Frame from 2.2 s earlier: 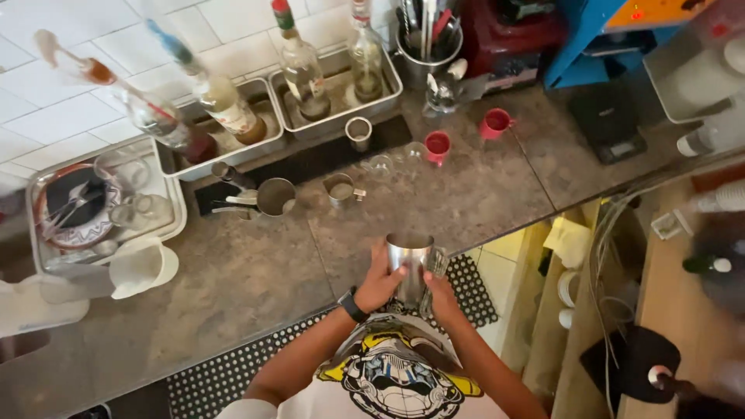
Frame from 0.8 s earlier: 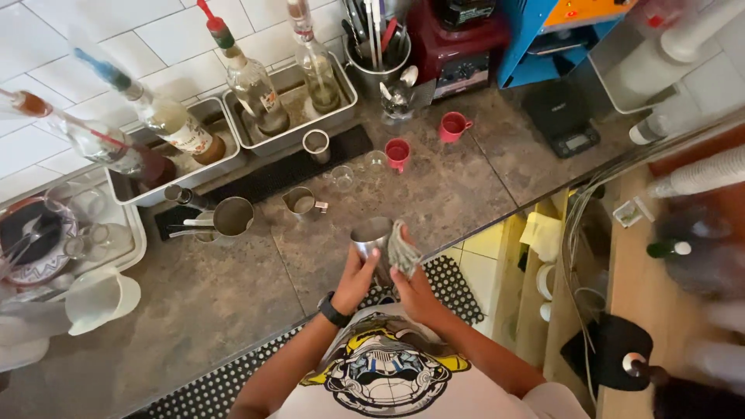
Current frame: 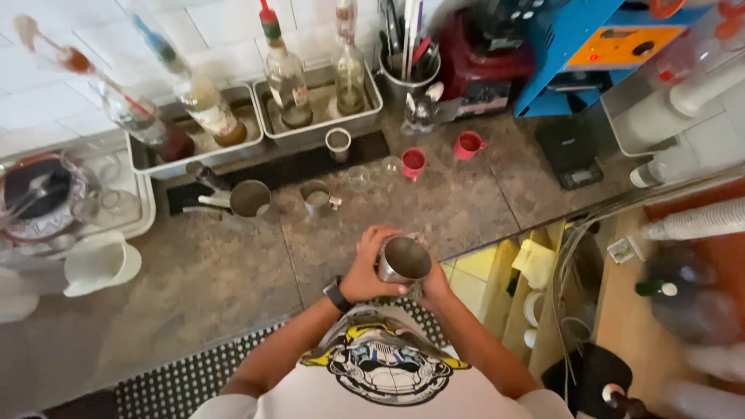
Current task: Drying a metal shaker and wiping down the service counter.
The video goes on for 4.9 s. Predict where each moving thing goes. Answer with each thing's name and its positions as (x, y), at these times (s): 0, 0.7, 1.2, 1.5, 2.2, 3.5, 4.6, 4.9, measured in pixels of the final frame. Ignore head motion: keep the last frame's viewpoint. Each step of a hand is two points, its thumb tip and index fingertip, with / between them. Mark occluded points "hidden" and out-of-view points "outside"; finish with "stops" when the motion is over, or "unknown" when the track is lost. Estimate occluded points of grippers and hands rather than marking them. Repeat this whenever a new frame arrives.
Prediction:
small metal shaker tin: (404, 261) (406, 248) (385, 275) (376, 276) (258, 264) (257, 259) stops
green striped cloth: (428, 247) (427, 262) (403, 291) (383, 300) (319, 280) (323, 275) (263, 260) (263, 260)
metal utensil cup: (223, 204) (223, 204) (223, 204) (223, 204) (223, 204) (223, 204) (206, 277) (226, 282)
black plastic fork: (212, 204) (212, 204) (212, 204) (212, 204) (212, 204) (212, 204) (202, 273) (223, 277)
white plastic soup spoon: (214, 199) (214, 199) (214, 199) (214, 199) (214, 199) (214, 199) (198, 268) (220, 272)
left hand: (409, 292)/(402, 233) (383, 265)/(384, 234) (389, 300)/(380, 233) (373, 297)/(381, 250) (279, 277)/(247, 243) (251, 270)/(221, 240) (235, 289)/(207, 271) (250, 296)/(225, 272)
right hand: (423, 245)/(400, 255) (434, 237)/(416, 242) (414, 257)/(387, 262) (395, 243)/(385, 262) (341, 251)/(324, 268) (351, 255)/(340, 257) (258, 289)/(281, 240) (260, 273)/(278, 237)

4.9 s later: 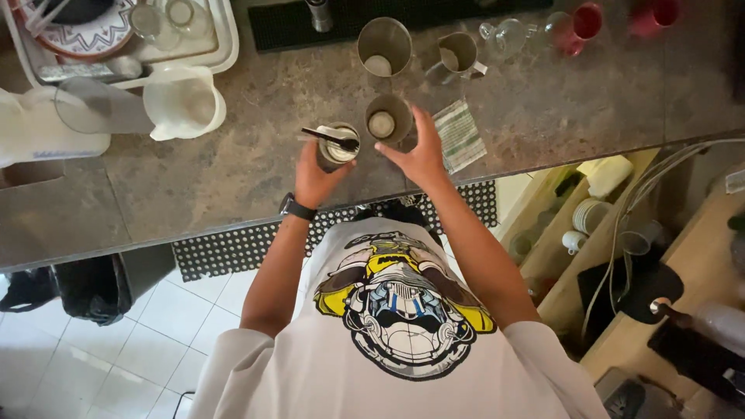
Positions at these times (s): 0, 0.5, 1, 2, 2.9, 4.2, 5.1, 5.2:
small metal shaker tin: (388, 120) (435, 90) stops
metal utensil cup: (338, 145) (394, 147) (398, 147) (403, 151) stops
black plastic fork: (334, 139) (393, 138) (394, 130) hidden (356, 133) (336, 137) (330, 132) (329, 131)
white plastic soup spoon: (335, 133) (399, 133) hidden hidden (415, 143) (423, 143) (352, 136) (347, 133)
paper-wrapped straw: hidden hidden hidden hidden (346, 127) (330, 115) stops
left hand: (354, 166)/(324, 132) (397, 171)/(382, 129) (388, 145)/(385, 123) (403, 156)/(402, 148) (346, 133)/(343, 131) (333, 115)/(323, 101) (329, 152)/(327, 140) (329, 150)/(328, 142)
right hand: (381, 142)/(408, 101) (433, 133)/(476, 108) (393, 141)/(393, 122) (412, 153)/(411, 146) (431, 151)/(433, 143) (436, 143)/(442, 133) (349, 120)/(338, 81) (350, 119)/(333, 80)

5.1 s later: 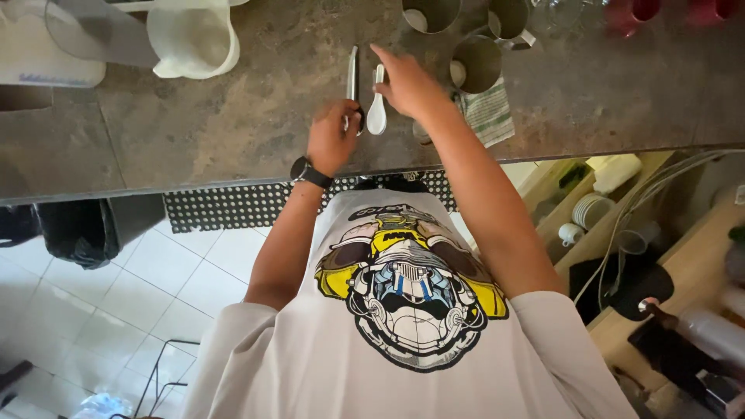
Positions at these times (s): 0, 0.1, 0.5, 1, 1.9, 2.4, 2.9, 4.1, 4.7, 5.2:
metal utensil cup: (423, 133) (423, 133) (423, 133) (436, 138) (437, 162) (421, 143) (430, 131) (421, 133) (424, 138) (419, 138)
white plastic soup spoon: (377, 107) (374, 103) (376, 102) (376, 102) (376, 102) (376, 102) (377, 97) (386, 104) (431, 137) (428, 134)
left hand: (355, 119)/(355, 107) (356, 117)/(357, 108) (368, 98)/(365, 78) (421, 166)/(431, 113) (442, 164)/(420, 134) (425, 150)/(409, 123) (375, 114)/(372, 92) (374, 96)/(380, 86) (428, 119)/(426, 124) (424, 127)/(447, 104)
right hand: (378, 88)/(374, 44) (381, 87)/(371, 41) (449, 129)/(458, 109) (433, 155)/(464, 118) (440, 197)/(479, 134) (423, 171)/(445, 128) (413, 144)/(448, 126) (409, 151)/(443, 133) stops

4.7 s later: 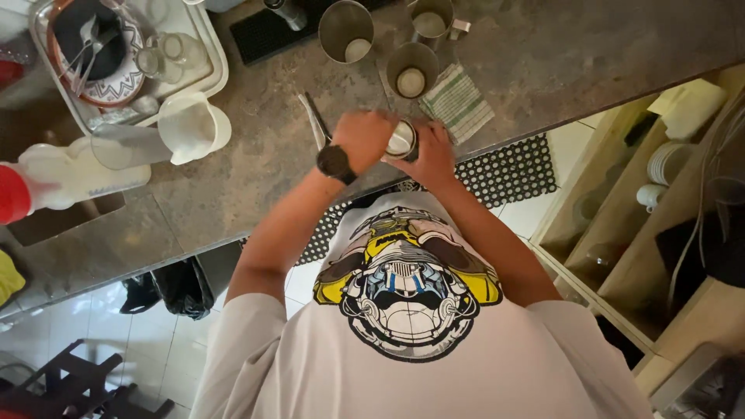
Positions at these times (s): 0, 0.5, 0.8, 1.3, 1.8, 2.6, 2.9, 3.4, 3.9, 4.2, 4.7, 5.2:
metal utensil cup: (402, 140) (399, 141) (394, 139) (394, 142) (395, 140) (400, 139) (400, 139) (399, 139) (400, 140) (400, 141) (399, 142) (385, 140)
black plastic fork: (318, 120) (318, 120) (326, 146) (330, 113) (352, 114) (397, 128) (398, 129) (403, 126) (404, 127) (403, 128) (403, 126) (388, 128)
white plastic soup spoon: (398, 140) (396, 138) (392, 133) (391, 135) (393, 134) hidden hidden (394, 127) (395, 128) (396, 129) (394, 127) (380, 128)
paper-wrapped straw: (313, 121) (313, 121) (313, 121) (313, 121) (313, 121) (313, 121) (313, 121) (309, 125) (327, 99) (376, 132) (373, 121) (371, 112)
left hand: (382, 125)/(384, 130) (384, 134)/(395, 106) (323, 119)/(312, 106) (338, 134)/(319, 116) (353, 131)/(347, 123) (400, 133)/(394, 119) (398, 132)/(393, 121) (317, 118)/(293, 113) (336, 113)/(336, 106) (383, 126)/(377, 121) (393, 131)/(377, 113) (402, 154)/(375, 121)
right hand: (383, 162)/(409, 124) (384, 164)/(409, 128) (383, 162)/(412, 131) (373, 166)/(403, 133) (378, 165)/(405, 132) (391, 147)/(410, 137) (395, 145)/(410, 136) (387, 159)/(411, 128) (385, 161)/(411, 127) (385, 161)/(410, 129) (387, 163)/(412, 137) (405, 158)/(419, 113)

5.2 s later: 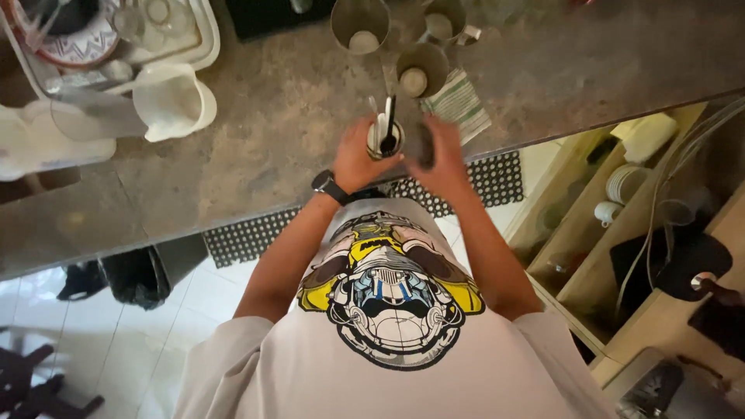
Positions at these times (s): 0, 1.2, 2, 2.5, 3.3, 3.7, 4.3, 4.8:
green striped cloth: (459, 106) (355, 146) (344, 111) (310, 132) (309, 132) (358, 124) (434, 113) (400, 125)
metal utensil cup: (384, 140) (274, 149) (268, 136) outside outside (247, 1) stops
black plastic fork: (389, 128) (257, 140) (249, 126) outside outside outside stops
white plastic soup spoon: (381, 127) (241, 130) (237, 114) outside outside outside stops
paper-wrapped straw: (374, 111) (227, 135) (222, 119) outside outside outside stops
left hand: (402, 155)/(376, 120) (244, 127)/(264, 130) (233, 105)/(245, 139) outside/(238, 2) outside (298, 122)/(280, 91) (295, 125)/(285, 103) (297, 127)/(289, 102)
right hand: (404, 159)/(423, 116) (347, 168)/(340, 136) (330, 129)/(339, 97) (297, 148)/(303, 118) (304, 150)/(304, 120) (348, 140)/(355, 111) (418, 132)/(440, 105) (397, 143)/(406, 116)

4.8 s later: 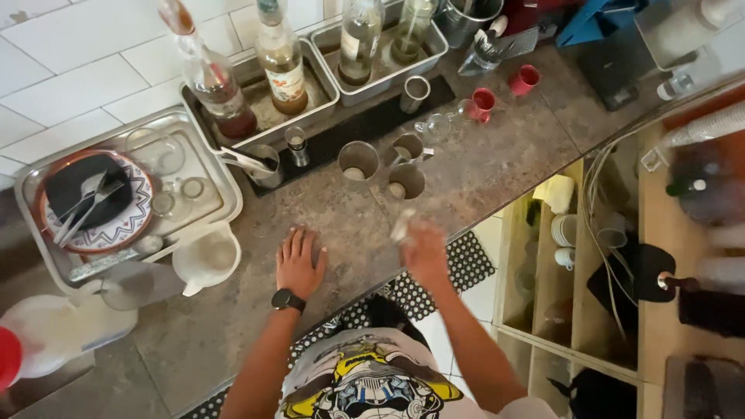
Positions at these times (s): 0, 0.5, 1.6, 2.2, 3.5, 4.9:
small metal shaker tin: (405, 183) (405, 183) (405, 183) (405, 183) (338, 187) (313, 185)
green striped cloth: (406, 227) (437, 210) (470, 176) (460, 173) (460, 191) (460, 191)
large metal shaker tin: (357, 162) (357, 162) (357, 162) (357, 162) (280, 210) (273, 208)
left hand: (325, 251)/(313, 233) (330, 249)/(317, 231) (353, 230)/(329, 216) (352, 224)/(323, 213) (302, 219)/(262, 209) (300, 216)/(259, 218)
right hand: (407, 241)/(409, 219) (431, 227)/(431, 202) (462, 195)/(462, 171) (451, 191)/(454, 167) (332, 209)/(351, 179) (389, 163)/(410, 140)

